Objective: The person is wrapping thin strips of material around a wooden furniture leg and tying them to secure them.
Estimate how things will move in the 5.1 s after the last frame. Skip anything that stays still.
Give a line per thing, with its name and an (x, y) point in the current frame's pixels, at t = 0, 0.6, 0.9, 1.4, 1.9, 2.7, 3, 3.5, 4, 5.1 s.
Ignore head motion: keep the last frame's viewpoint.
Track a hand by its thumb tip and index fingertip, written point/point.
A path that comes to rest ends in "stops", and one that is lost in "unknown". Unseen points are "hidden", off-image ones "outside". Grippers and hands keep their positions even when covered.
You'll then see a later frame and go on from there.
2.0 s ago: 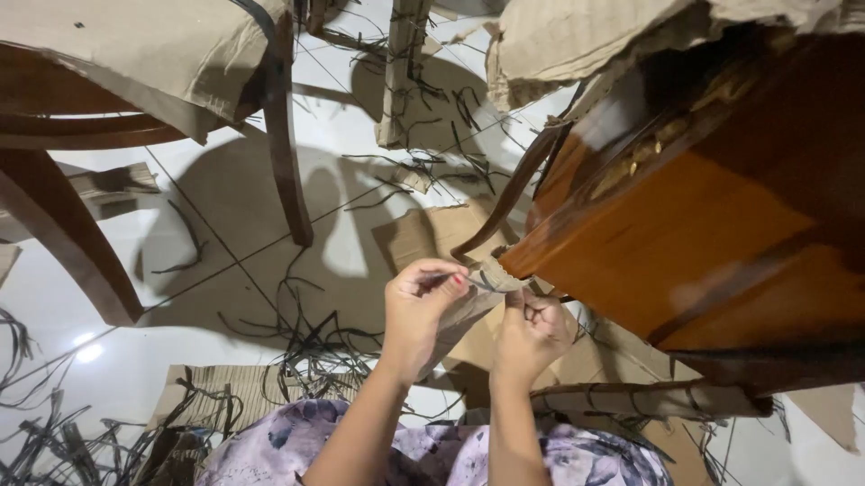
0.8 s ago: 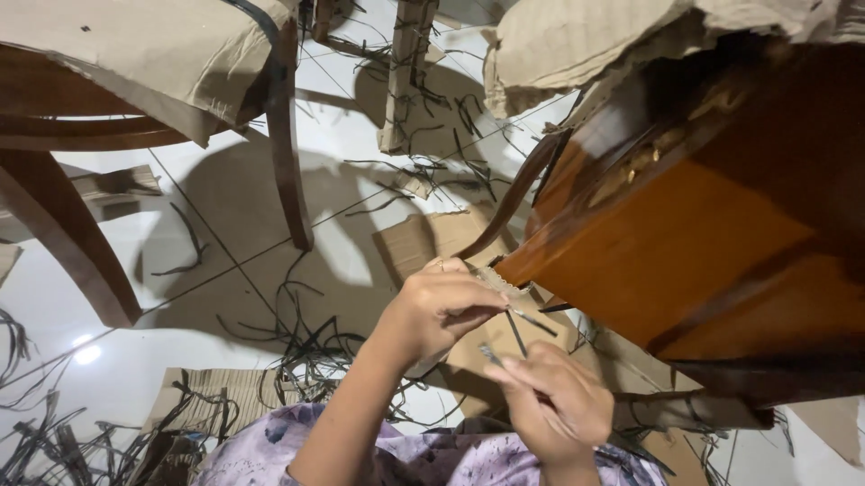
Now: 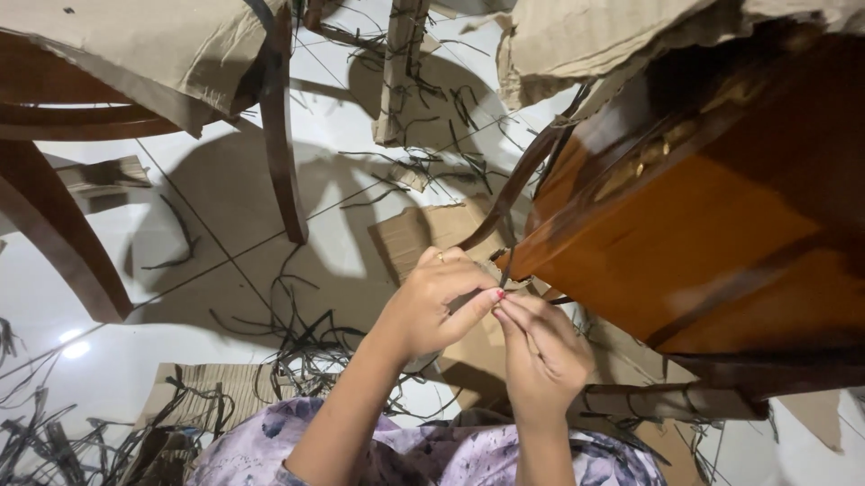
black tying strip: (507, 277) (494, 272) (500, 300) (492, 284) (491, 302) (495, 295) stops
black tying strip: hidden hidden hidden hidden hidden hidden hidden (347, 366) (277, 353) (300, 333)
left hand: (496, 293)/(495, 304) (495, 310)/(475, 239) (497, 308)/(488, 285) (499, 310)/(473, 264) (481, 328)/(454, 310) (458, 279)/(442, 279) (392, 304)/(391, 266) (315, 350)/(339, 336) (247, 342)/(258, 336) (297, 314)/(297, 301)
right hand: (500, 304)/(501, 302) (504, 303)/(510, 292) (519, 303)/(508, 299) (508, 313)/(505, 314) (504, 318)/(509, 317) (550, 308)/(543, 307) (475, 348)/(473, 340) (378, 392)/(362, 388) (300, 367)/(296, 365) (350, 408)/(345, 406)

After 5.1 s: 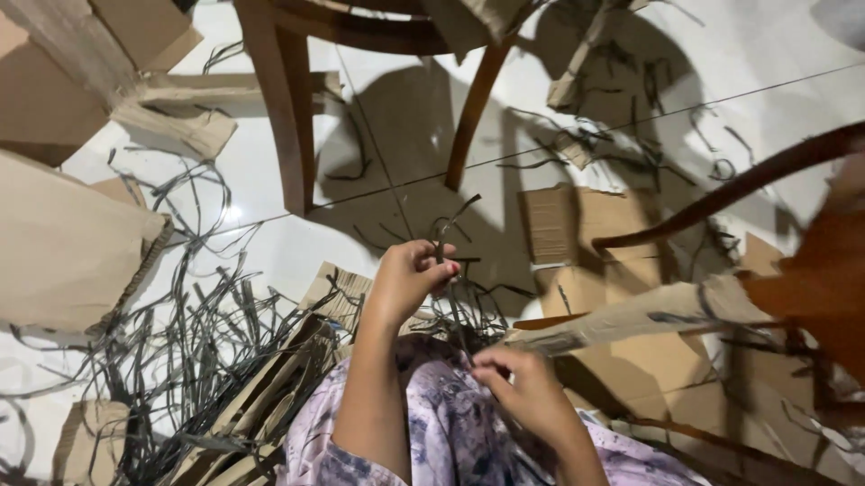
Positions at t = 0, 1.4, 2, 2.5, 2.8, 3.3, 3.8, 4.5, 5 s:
black tying strip: (450, 285) (586, 365) (643, 404) (635, 340) (623, 332) (632, 279) (606, 278) (634, 333) (681, 341)
left hand: (457, 268)/(456, 253) (603, 393)/(605, 381) (627, 362)/(604, 296) (624, 339)/(618, 298) (636, 318)/(633, 293) (644, 291)/(629, 293) (645, 294)/(639, 282) (660, 341)/(662, 336) (674, 352)/(681, 342)
right hand: (476, 371)/(470, 367) (598, 385)/(587, 366) (659, 432)/(654, 420) (645, 333)/(645, 318) (602, 339)/(619, 325) (632, 322)/(643, 320) (629, 321)/(641, 318) (644, 328)/(651, 336) (668, 361)/(662, 353)

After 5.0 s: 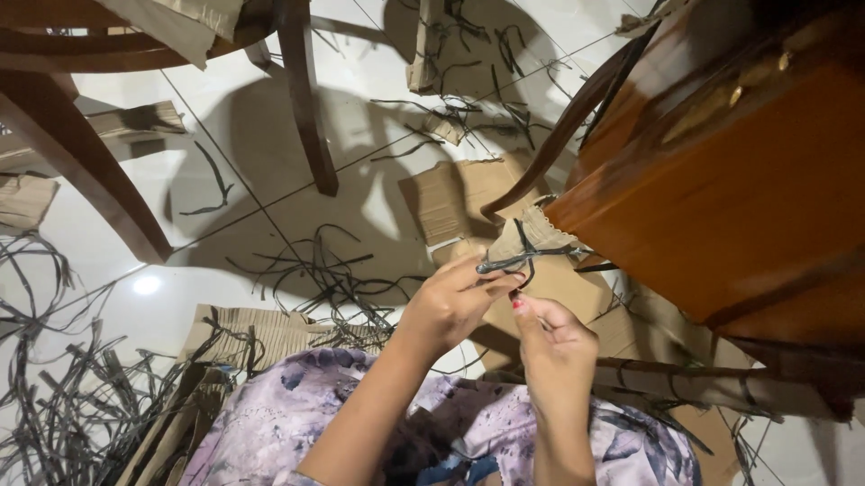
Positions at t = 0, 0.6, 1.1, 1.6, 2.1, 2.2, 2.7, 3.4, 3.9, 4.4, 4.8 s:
black tying strip: (522, 282) (508, 311) (496, 276) (495, 285) (491, 276) (489, 281) (491, 277) (510, 277) (516, 296) (509, 295) (504, 285)
left hand: (508, 295)/(516, 284) (485, 288)/(504, 285) (491, 268)/(483, 269) (485, 278)/(464, 265) (489, 288)/(485, 280) (488, 290)/(489, 284) (439, 259)/(445, 262) (490, 281)/(497, 283) (504, 296)/(505, 283) (504, 300)/(507, 285) (502, 295)/(503, 279)
right hand: (520, 304)/(517, 298) (543, 321)/(511, 281) (509, 280)/(498, 287) (513, 285)/(501, 289) (508, 290)/(502, 291) (504, 292)/(500, 293) (531, 283)/(532, 289) (537, 268)/(540, 274) (523, 327)/(528, 316) (510, 331)/(514, 315) (508, 294)/(512, 287)

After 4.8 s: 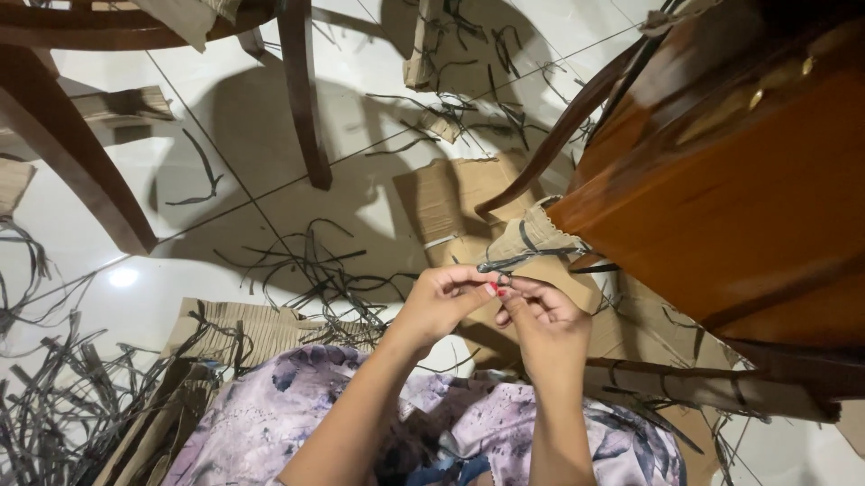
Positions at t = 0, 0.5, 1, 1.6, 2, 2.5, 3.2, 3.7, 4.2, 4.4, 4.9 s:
black tying strip: (501, 281) (504, 281) (506, 281) (505, 288) (501, 286) (501, 279) (522, 276) stops
black tying strip: hidden hidden hidden hidden hidden hidden hidden (401, 305) (405, 314) (424, 323) (536, 330)
left hand: (499, 291)/(500, 276) (495, 282)/(498, 280) (496, 290)/(489, 286) (498, 288)/(498, 280) (489, 278)/(485, 280) (481, 267)/(483, 275) (440, 258)/(447, 252) (382, 278)/(387, 277) (379, 299)/(383, 294) (379, 311)/(388, 306) (459, 315)/(449, 270)
right hand: (506, 290)/(509, 284) (509, 291)/(512, 280) (516, 289)/(526, 280) (514, 295)/(522, 286) (513, 293)/(527, 283) (531, 301)/(526, 313) (518, 308)/(520, 303) (418, 349)/(415, 344) (424, 343)/(422, 334) (448, 339)/(445, 330) (545, 346)/(540, 347)

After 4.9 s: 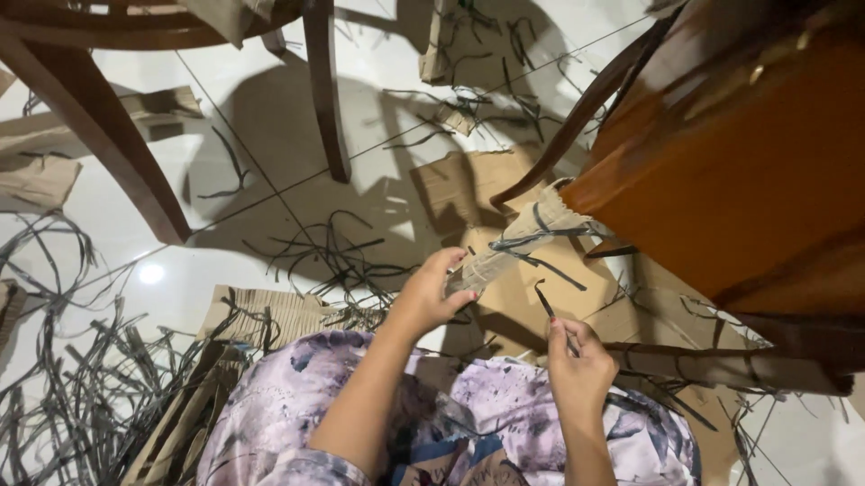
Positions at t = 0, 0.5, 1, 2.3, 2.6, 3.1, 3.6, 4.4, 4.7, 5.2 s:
black tying strip: (549, 311) (538, 287) (508, 284) (478, 271) (483, 265) (490, 268) (500, 273) (496, 279) stops
left hand: (473, 296)/(464, 253) (491, 283)/(488, 256) (504, 284)/(493, 249) (472, 271)/(482, 274) (488, 278)/(486, 269) (487, 269)/(485, 270) (494, 274)/(490, 268) (499, 287)/(494, 272) (500, 291)/(495, 277) (496, 294)/(495, 283)
right hand: (558, 326)/(553, 327) (532, 300)/(530, 301) (506, 278)/(504, 263) (484, 269)/(503, 275) (486, 272)/(508, 271) (492, 275)/(508, 268) (510, 303)/(502, 299) (513, 281)/(512, 277) (506, 280)/(506, 277) (497, 279)/(500, 278)

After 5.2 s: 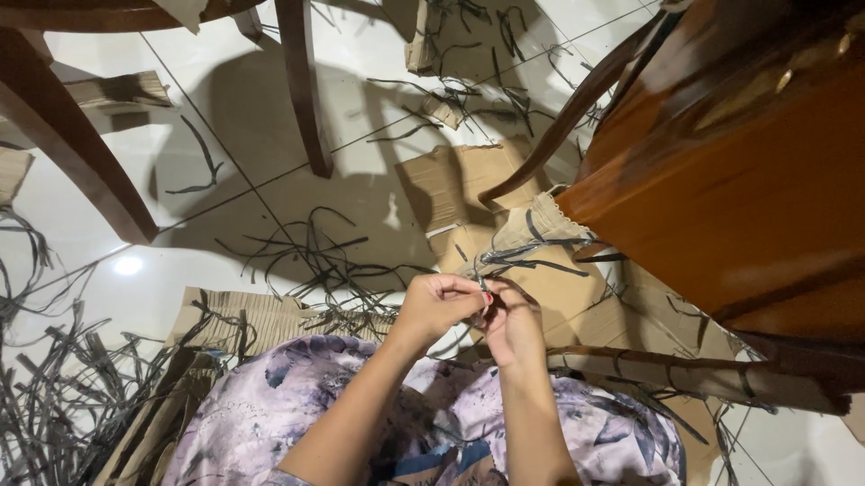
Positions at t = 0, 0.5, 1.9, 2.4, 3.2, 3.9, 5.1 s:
black tying strip: (482, 288) (491, 296) (484, 274) (486, 273) (499, 285) (504, 295) (478, 289)
left hand: (486, 301)/(484, 288) (499, 302)/(498, 286) (444, 253)/(427, 253) (470, 277)/(476, 271) (486, 279)/(485, 268) (483, 289)/(484, 277) (480, 289)/(480, 277)
right hand: (486, 283)/(489, 282) (494, 288)/(490, 281) (505, 307)/(514, 319) (499, 289)/(507, 302) (517, 298)/(518, 321) (508, 318)/(498, 321) (493, 284)/(491, 282)

